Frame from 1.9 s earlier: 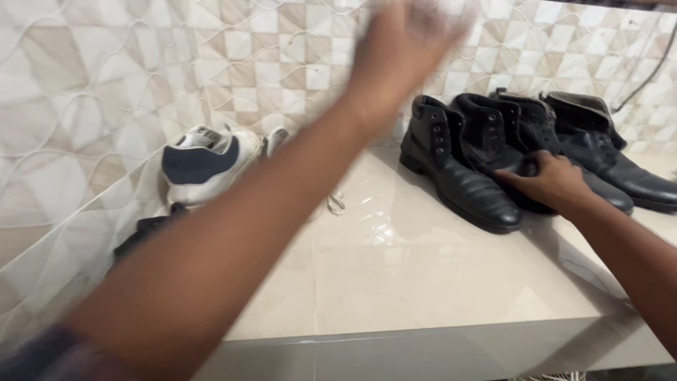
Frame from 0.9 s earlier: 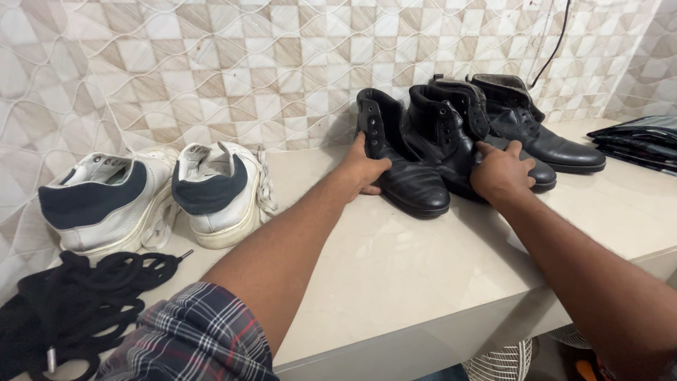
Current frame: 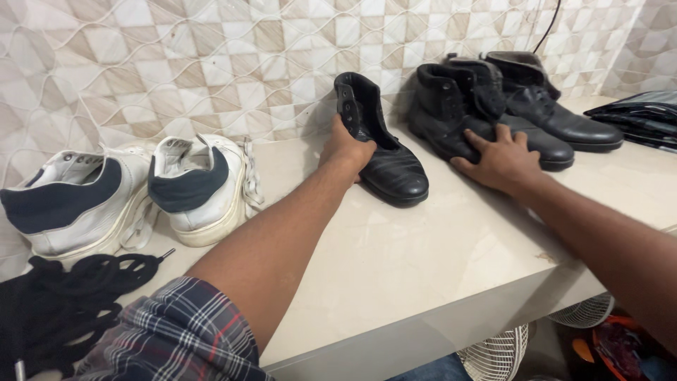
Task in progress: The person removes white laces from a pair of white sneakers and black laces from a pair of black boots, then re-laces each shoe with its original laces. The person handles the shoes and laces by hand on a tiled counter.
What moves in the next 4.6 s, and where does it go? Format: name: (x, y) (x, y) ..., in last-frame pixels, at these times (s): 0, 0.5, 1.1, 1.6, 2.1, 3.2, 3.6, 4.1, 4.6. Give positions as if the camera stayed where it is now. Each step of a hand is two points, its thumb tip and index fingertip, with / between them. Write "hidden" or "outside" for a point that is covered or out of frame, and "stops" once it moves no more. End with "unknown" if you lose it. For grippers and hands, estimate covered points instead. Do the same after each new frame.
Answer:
black leather ankle boot: (379, 148) (375, 143) (367, 138) (361, 161) stops
black leather ankle boot: (453, 119) (468, 153) stops
black shoelace: hidden hidden hidden hidden (77, 314) (296, 148) (295, 247) (279, 155) (328, 119)
left hand: (373, 147)/(333, 113) (374, 139)/(335, 115) (379, 157)/(353, 135) (44, 255)/(56, 240) (91, 275)/(91, 251) (131, 227)/(126, 233) (178, 212)/(185, 210) (205, 202)/(213, 209) (133, 201)/(145, 217)
right hand: (452, 165)/(465, 133) (410, 186)/(425, 146) (374, 189)/(389, 146) (147, 278)/(128, 258) (111, 288)/(102, 273) (410, 99)/(411, 92) (345, 169)/(354, 147) (345, 136)/(337, 146) (465, 68)/(462, 81)

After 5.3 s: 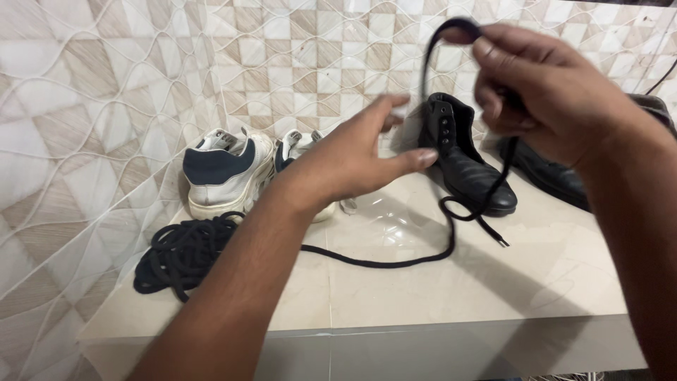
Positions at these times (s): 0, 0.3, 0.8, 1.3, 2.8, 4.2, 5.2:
black shoelace: (450, 217) (409, 137) (401, 233) (449, 214) (468, 220) (426, 233) (416, 249)
left hand: (434, 158)/(409, 112) (409, 161)/(406, 166) (376, 166)/(369, 179) (360, 157)/(350, 178) (344, 136)/(338, 167) (211, 46)/(216, 72) (306, 67)/(318, 92)
right hand: (491, 45)/(458, 49) (542, 31)/(524, 58) (425, 181)/(418, 163) (467, 121)/(459, 139) (501, 87)/(485, 101) (478, 224)/(475, 221) (456, 199)/(465, 195)

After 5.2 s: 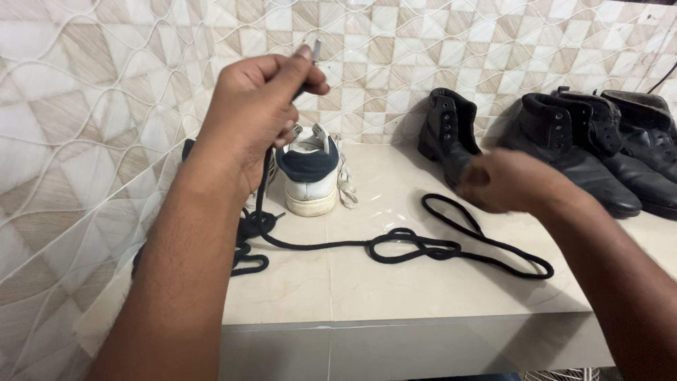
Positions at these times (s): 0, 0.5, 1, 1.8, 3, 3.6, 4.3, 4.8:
black shoelace: (418, 246) (412, 245) (407, 243) (389, 241) (390, 137) (351, 175) (355, 163) (391, 181)
left hand: (310, 58)/(323, 84) (378, 155)/(377, 143) (386, 155)/(379, 151) (383, 159)/(378, 157) (230, 69)/(235, 82) (153, 61)/(160, 76) (151, 58)/(144, 71) (201, 51)/(200, 62)
right hand: (458, 196)/(467, 193) (441, 163)/(431, 167) (395, 164)/(392, 170) (387, 162)/(380, 167) (466, 159)/(476, 180) (482, 202)/(487, 216) (561, 221)/(565, 226) (620, 182)/(618, 185)

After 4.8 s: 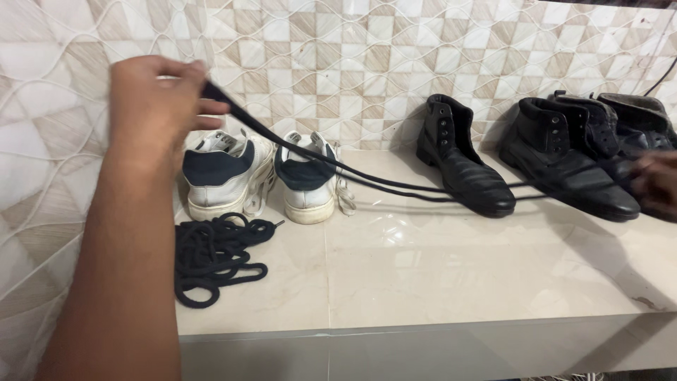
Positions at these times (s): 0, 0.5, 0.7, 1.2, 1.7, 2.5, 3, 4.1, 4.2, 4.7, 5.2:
black leather ankle boot: (460, 160) (460, 160) (460, 160) (460, 160) (460, 160) (460, 160) (460, 160) (460, 160) (460, 160) (496, 118) (484, 115)
black shoelace: (391, 187) (424, 249) (422, 250) (401, 223) (398, 223) (378, 143) (401, 155) (440, 160) (441, 162) (439, 178) (439, 178)
left hand: (205, 65)/(204, 76) (316, 134)/(314, 137) (336, 136)/(332, 137) (376, 130)/(370, 128) (373, 130)/(366, 131) (296, 79)/(296, 80) (313, 90)/(312, 91) (400, 121)/(391, 122) (401, 127)/(394, 127) (401, 141)/(393, 132) (418, 160)/(411, 133)
right hand: (621, 185)/(619, 187) (543, 108)/(541, 97) (467, 123)/(460, 116) (393, 134)/(388, 126) (380, 136)/(382, 128) (448, 187)/(419, 207) (494, 224)/(473, 212) (474, 216)/(464, 201) (473, 218)/(462, 202) (477, 196)/(490, 173) (465, 189)/(465, 161)

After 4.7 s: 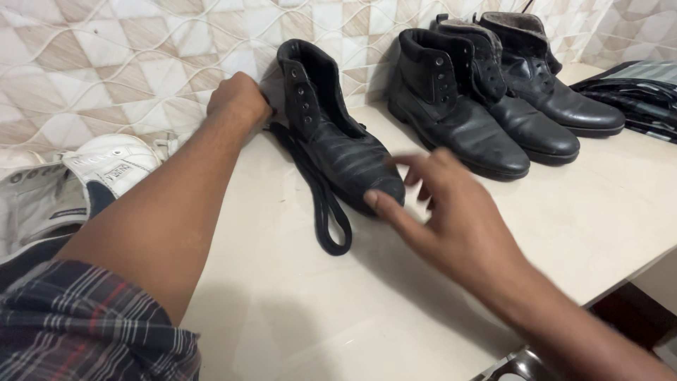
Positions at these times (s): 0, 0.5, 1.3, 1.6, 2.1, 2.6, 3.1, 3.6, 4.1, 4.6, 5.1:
black leather ankle boot: (335, 135) (332, 126) (361, 118) (372, 121) (372, 121) (372, 121) (363, 121) (357, 121) (353, 195) stops
black shoelace: (317, 188) (317, 188) (317, 188) (312, 189) (332, 173) (352, 183) stops
black shoelace: (62, 332) (62, 332) (62, 332) (62, 332) (62, 332) (62, 332) (62, 332) (62, 332) (62, 332) (62, 332) outside
left hand: (274, 116)/(260, 104) (299, 141)/(285, 102) (328, 134)/(310, 96) (295, 116)/(268, 105) (303, 126)/(292, 126) (323, 50)/(312, 57) (338, 55)/(327, 68) outside/(295, 3) outside/(59, 13) outside outside
right hand: (366, 211)/(381, 165) (354, 191)/(350, 144) (390, 181)/(383, 137) (362, 225)/(355, 176) (376, 241)/(361, 220) (398, 178)/(422, 121) (385, 188)/(391, 141) (382, 176)/(396, 133) (324, 149)/(335, 124) outside outside

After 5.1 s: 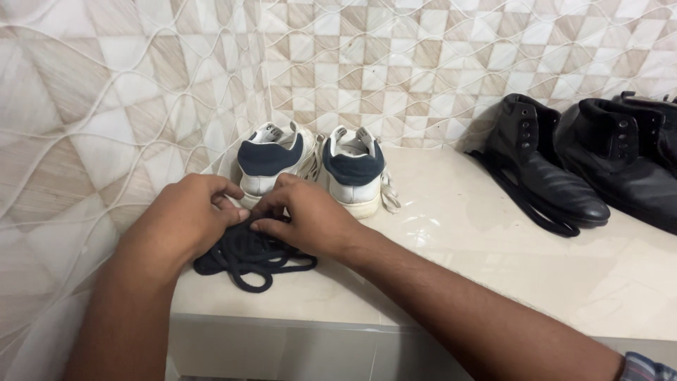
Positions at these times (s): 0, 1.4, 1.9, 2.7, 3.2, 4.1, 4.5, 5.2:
black shoelace: (249, 249) (407, 220) (435, 176) (425, 241) (429, 200) (449, 263) (442, 261) (455, 217)
left hand: (248, 218)/(240, 201) (392, 203)/(384, 203) (406, 186)/(394, 188) (427, 204)/(406, 206) (369, 185)/(338, 220) (320, 157)/(314, 184) (318, 183)/(320, 192) (367, 210)/(353, 205)
right hand: (258, 229)/(260, 214) (436, 180)/(436, 171) (462, 145)/(472, 169) (438, 216)/(429, 199) (488, 208)/(486, 199) (532, 246)/(534, 242) (568, 221)/(581, 219) (553, 229)/(560, 237)

